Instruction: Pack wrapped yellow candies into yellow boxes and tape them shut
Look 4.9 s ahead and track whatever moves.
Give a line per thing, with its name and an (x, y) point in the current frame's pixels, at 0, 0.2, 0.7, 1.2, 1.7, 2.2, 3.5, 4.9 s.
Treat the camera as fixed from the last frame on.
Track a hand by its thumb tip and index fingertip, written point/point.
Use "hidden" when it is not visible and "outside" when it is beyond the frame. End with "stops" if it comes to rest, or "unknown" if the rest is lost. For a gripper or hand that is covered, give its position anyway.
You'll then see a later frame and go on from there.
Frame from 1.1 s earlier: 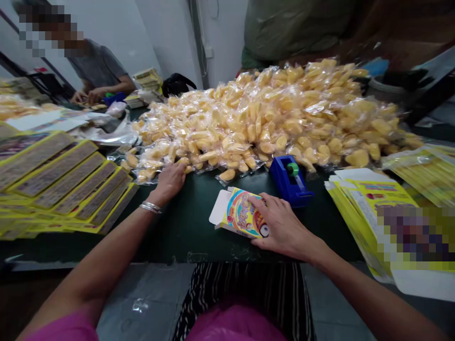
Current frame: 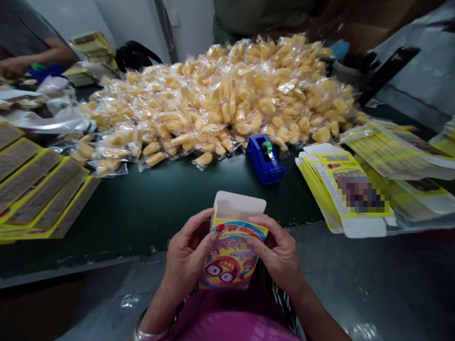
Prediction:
yellow cartoon-printed candy box: (232, 252) (242, 268) (246, 288) (248, 289) (247, 289) (246, 294) (237, 263) (237, 292)
left hand: (221, 229)/(217, 212) (226, 243)/(219, 231) (225, 252)/(225, 253) (231, 253)/(234, 257) (238, 240)/(231, 250) (230, 252)/(232, 248) (220, 240)/(225, 241) (234, 221)/(232, 211)
right hand: (246, 237)/(248, 223) (251, 256)/(254, 227) (265, 253)/(258, 249) (271, 260)/(268, 258) (263, 245)/(262, 248) (267, 255)/(263, 250) (282, 145)/(286, 157) (238, 258)/(228, 218)

